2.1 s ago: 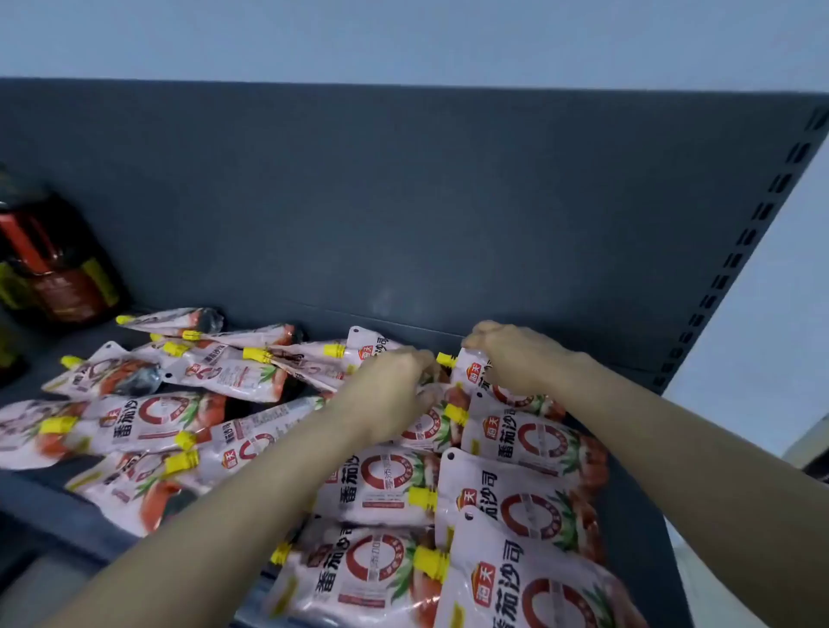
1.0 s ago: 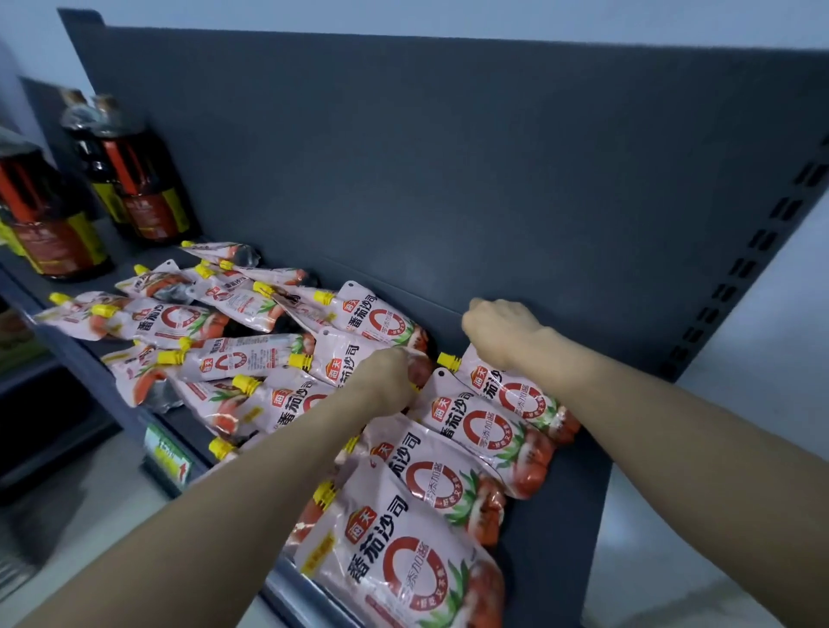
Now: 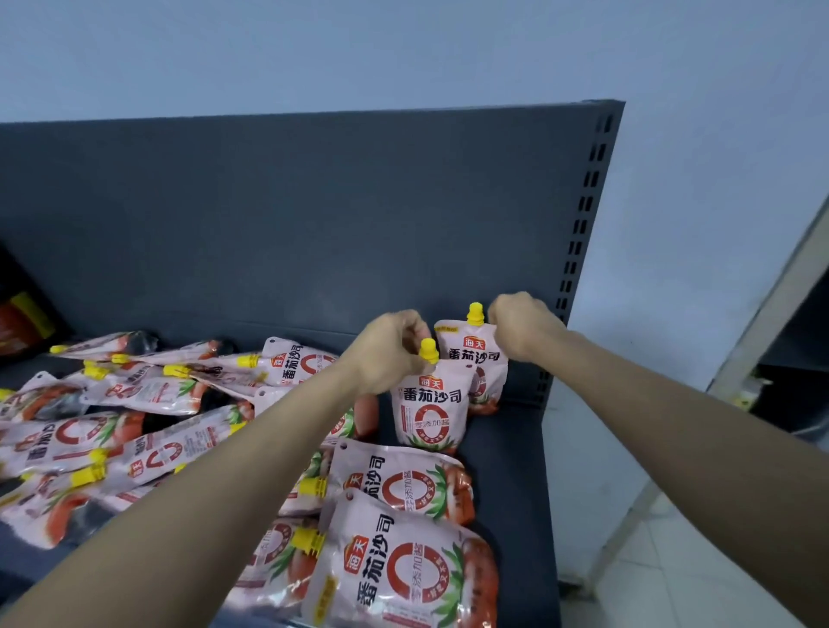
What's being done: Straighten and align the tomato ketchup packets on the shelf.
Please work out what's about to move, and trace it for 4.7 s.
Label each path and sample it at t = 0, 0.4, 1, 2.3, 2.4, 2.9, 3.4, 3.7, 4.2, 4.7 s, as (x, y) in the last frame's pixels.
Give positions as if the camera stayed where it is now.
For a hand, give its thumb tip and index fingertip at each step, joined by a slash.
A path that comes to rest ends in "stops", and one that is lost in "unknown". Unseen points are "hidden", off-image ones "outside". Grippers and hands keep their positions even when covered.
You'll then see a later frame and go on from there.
pink ketchup pouch: (431, 408) (429, 411) (413, 402) stops
pink ketchup pouch: (402, 483) (402, 483) (402, 483) (454, 460) (458, 447) (472, 450) (460, 460) stops
pink ketchup pouch: (404, 567) (404, 567) (404, 567) (431, 544) (430, 544) (438, 561) (439, 563) (431, 570) stops
left hand: (429, 371)/(428, 352) (407, 370)/(414, 364) (320, 423)/(322, 416) (368, 522)/(375, 529) (391, 511)/(393, 511) (410, 526)/(417, 533) (432, 533)/(438, 523) (315, 490)/(336, 457) (147, 484)/(153, 463) (202, 429)/(203, 424)
right hand: (517, 329)/(505, 334) (524, 322)/(516, 320) (373, 436)/(369, 430) (440, 395)/(418, 391) (465, 388)/(448, 391) (514, 396)/(488, 398) (511, 388)/(488, 369) (423, 377)/(418, 364) (282, 376)/(266, 371) (267, 357)/(246, 349)

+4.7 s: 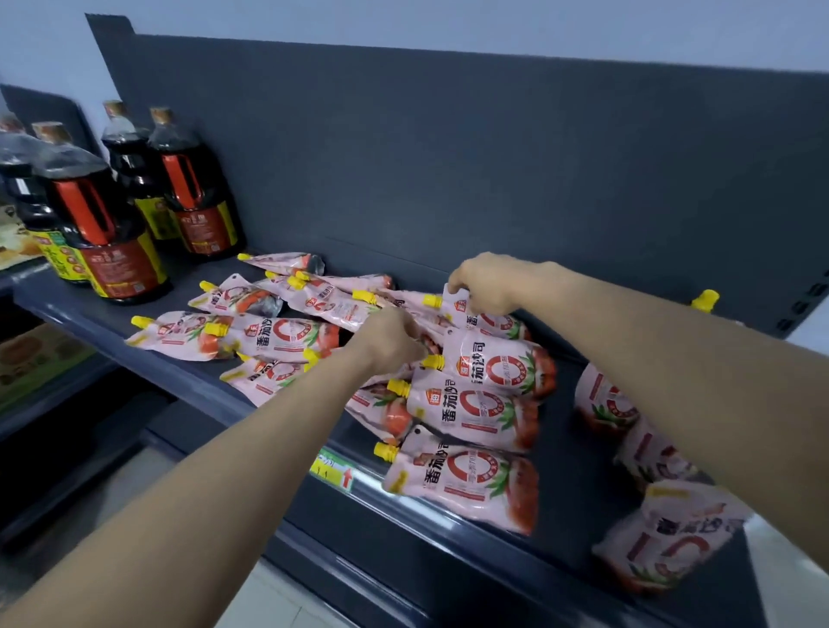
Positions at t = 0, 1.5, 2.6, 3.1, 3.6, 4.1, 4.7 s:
pink ketchup pouch: (482, 316) (523, 300) (561, 306) stops
pink ketchup pouch: (499, 366) (515, 347) (490, 359) (503, 332) stops
pink ketchup pouch: (473, 410) (473, 410) (473, 410) (473, 410) (476, 414) (491, 414) (524, 408)
pink ketchup pouch: (464, 477) (464, 477) (464, 477) (464, 477) (464, 477) (467, 472) (486, 463)
left hand: (418, 353)/(416, 349) (490, 315)/(492, 303) (470, 312)/(491, 304) (375, 372)/(380, 363) (386, 412)/(381, 412) (408, 466)/(391, 478) (433, 455)/(421, 449)
right hand: (478, 301)/(449, 290) (552, 271)/(550, 271) (565, 287)/(558, 289) (418, 370)/(409, 367) (445, 391)/(405, 375) (452, 388)/(439, 379) (511, 345)/(500, 346)

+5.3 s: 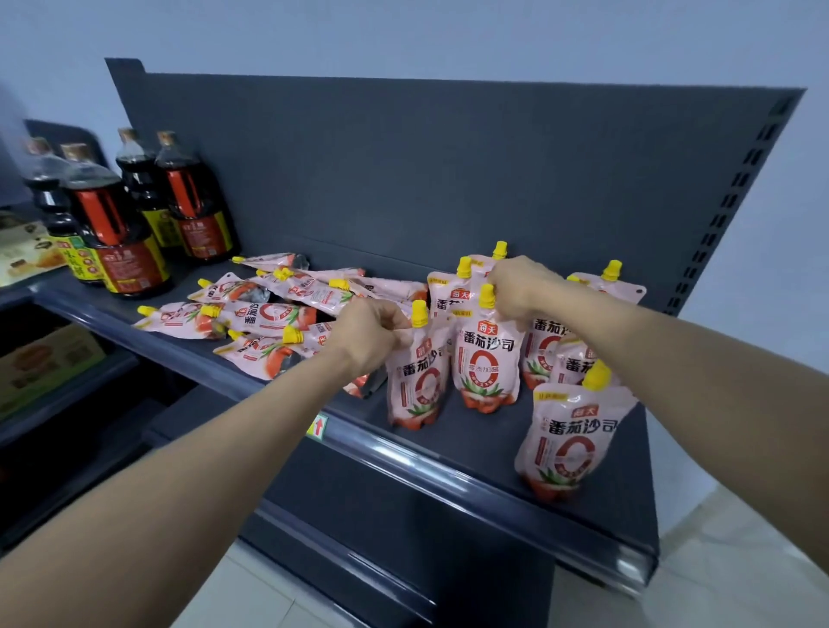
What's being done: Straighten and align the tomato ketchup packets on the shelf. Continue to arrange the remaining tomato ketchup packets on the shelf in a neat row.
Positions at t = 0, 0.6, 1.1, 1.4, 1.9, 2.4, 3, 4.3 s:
pink ketchup pouch: (487, 360) (498, 361) (485, 350) (473, 348) stops
pink ketchup pouch: (420, 373) (434, 389) stops
pink ketchup pouch: (392, 287) (392, 287) (392, 287) (392, 287) (392, 287) (392, 287) (394, 284) (425, 272)
pink ketchup pouch: (373, 297) (373, 297) (373, 297) (373, 297) (373, 297) (373, 297) (377, 293) (385, 269)
left hand: (410, 336)/(407, 340) (419, 348)/(424, 346) (409, 350)/(419, 346) (362, 320)/(382, 316) (291, 285)/(293, 284) (318, 278)/(317, 277) (352, 272)/(336, 286) (385, 246)/(377, 243)
right hand: (512, 310)/(506, 308) (500, 312)/(502, 306) (486, 302)/(481, 290) (459, 261)/(454, 251) (366, 262)/(357, 249) (366, 263)/(348, 264) (352, 272)/(364, 275) (450, 238)/(445, 244)

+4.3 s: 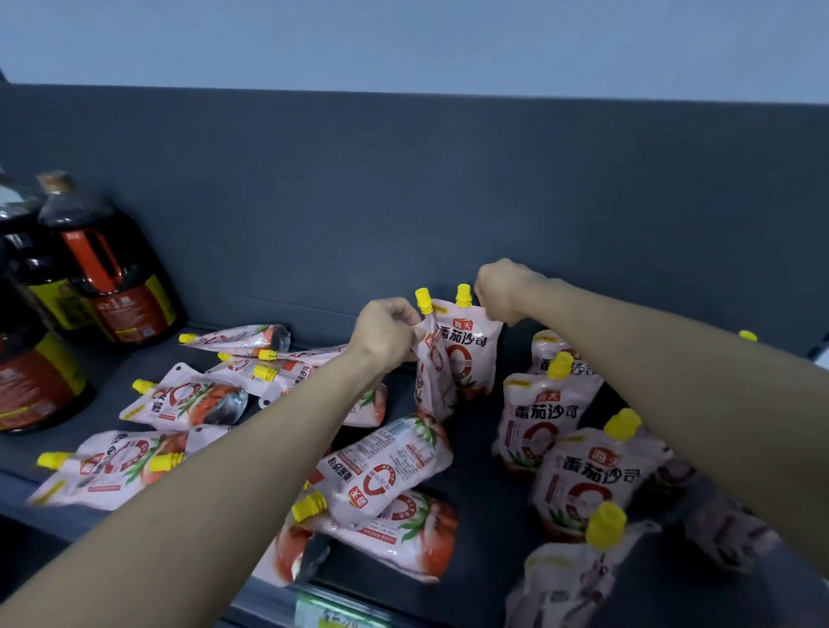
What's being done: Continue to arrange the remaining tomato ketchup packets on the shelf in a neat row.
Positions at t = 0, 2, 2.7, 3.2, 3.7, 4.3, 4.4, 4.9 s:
pink ketchup pouch: (466, 347) (464, 350) (463, 351) (483, 329) (435, 334) stops
pink ketchup pouch: (434, 369) (408, 371) (402, 372) (450, 381) (426, 379) stops
pink ketchup pouch: (382, 469) (382, 469) (382, 469) (382, 469) (382, 469) (389, 480) (377, 488) (394, 473)
left hand: (421, 328)/(416, 332) (414, 329)/(415, 299) (405, 344)/(411, 332) (453, 351)/(462, 339) (389, 336)/(400, 331) (274, 430)/(279, 429) (272, 437)/(272, 442) (282, 484)/(309, 452)
right hand: (503, 305)/(495, 313) (496, 318)/(502, 313) (510, 324)/(504, 319) (511, 314)/(507, 317) (464, 317)/(464, 326) (322, 514)/(346, 473) (307, 515)/(346, 480) (330, 474)/(330, 457)

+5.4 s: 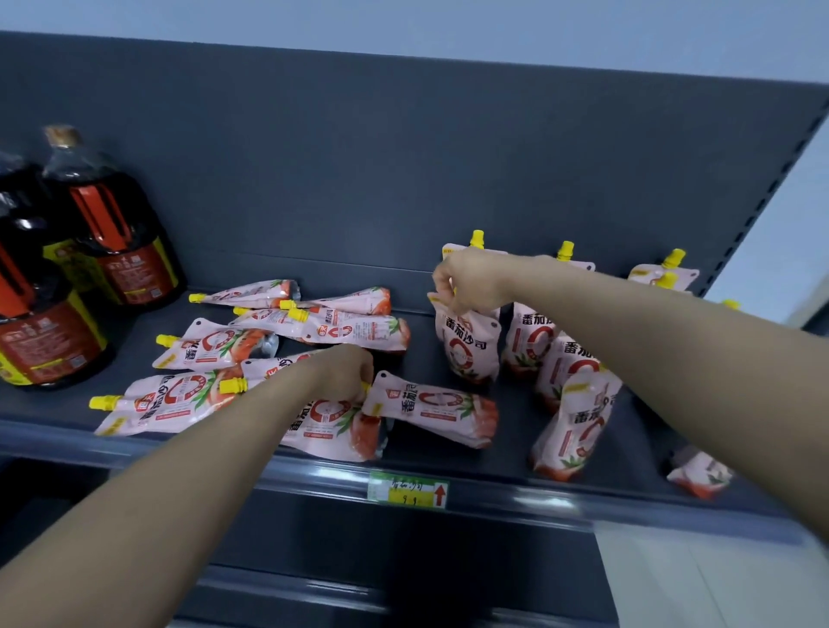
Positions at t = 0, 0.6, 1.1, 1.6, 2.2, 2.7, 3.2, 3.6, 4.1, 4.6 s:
pink ketchup pouch: (469, 339) (489, 331) (481, 347) (492, 340) (484, 340) stops
pink ketchup pouch: (434, 409) (453, 381) (456, 390) (458, 398) (455, 391) stops
pink ketchup pouch: (350, 303) (350, 303) (350, 303) (350, 303) (350, 303) (350, 303) (350, 303) (352, 302) (352, 304) (366, 278)
pink ketchup pouch: (350, 329) (350, 329) (350, 329) (350, 329) (350, 329) (350, 329) (350, 329) (361, 331) (363, 335) (343, 313)
left hand: (358, 399)/(370, 386) (463, 321)/(429, 336) (466, 334)/(463, 337) (444, 350)/(473, 336) (414, 332)/(442, 320) (253, 326)/(252, 327) (291, 318)/(280, 330) (302, 325)/(298, 333) (315, 327)/(309, 339) (296, 290)/(299, 293)
right hand: (453, 301)/(456, 306) (487, 295)/(476, 291) (486, 297)/(475, 285) (483, 298)/(479, 292) (450, 265)/(448, 269) (335, 281)/(334, 283) (332, 280)/(325, 280) (304, 298)/(315, 293) (294, 310)/(304, 295) (347, 247)/(350, 244)

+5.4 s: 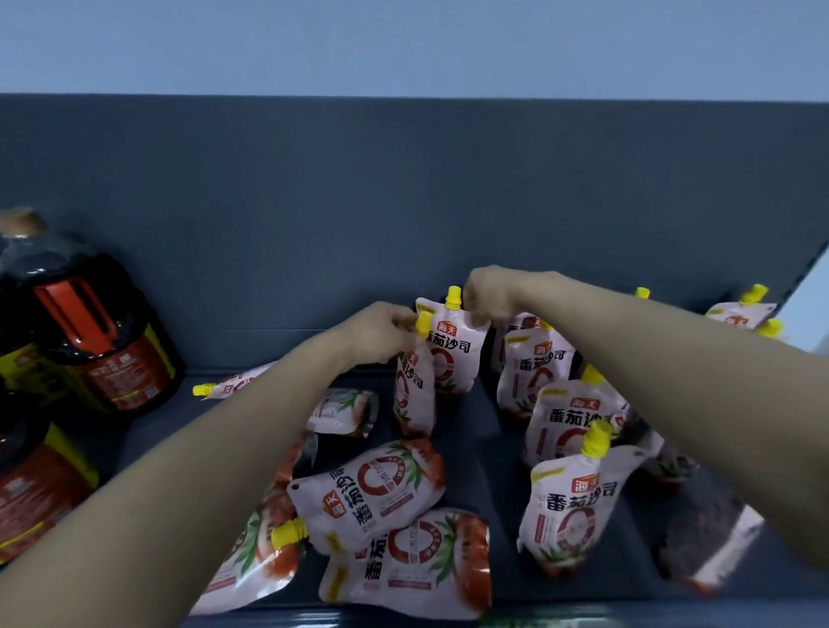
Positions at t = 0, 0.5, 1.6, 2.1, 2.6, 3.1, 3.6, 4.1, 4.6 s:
pink ketchup pouch: (453, 347) (460, 333) (454, 321) (454, 321) (454, 321) (454, 321) (454, 321) (454, 321) hidden
pink ketchup pouch: (416, 385) (431, 385) (491, 436) stops
pink ketchup pouch: (369, 492) (369, 492) (369, 492) (378, 482) (418, 443) (448, 428) (466, 438) (458, 428) (447, 423)
pink ketchup pouch: (412, 561) (412, 561) (412, 561) (412, 561) (417, 545) (430, 513) (425, 509) (443, 534) (440, 532)
left hand: (419, 340)/(429, 335) (431, 350)/(422, 350) (250, 460)/(257, 452) (271, 551)/(281, 554) (379, 548)/(352, 568) (360, 510)/(364, 507) (382, 470)/(401, 479) (403, 513)/(430, 496) (245, 478)/(264, 467)
right hand: (478, 317)/(483, 321) (481, 313)/(488, 315) (331, 501)/(293, 473) (333, 495)/(307, 463) (418, 382)/(412, 395) (449, 384)/(469, 377) (452, 371)/(475, 377) (452, 383)/(458, 365) (343, 375)/(351, 366)

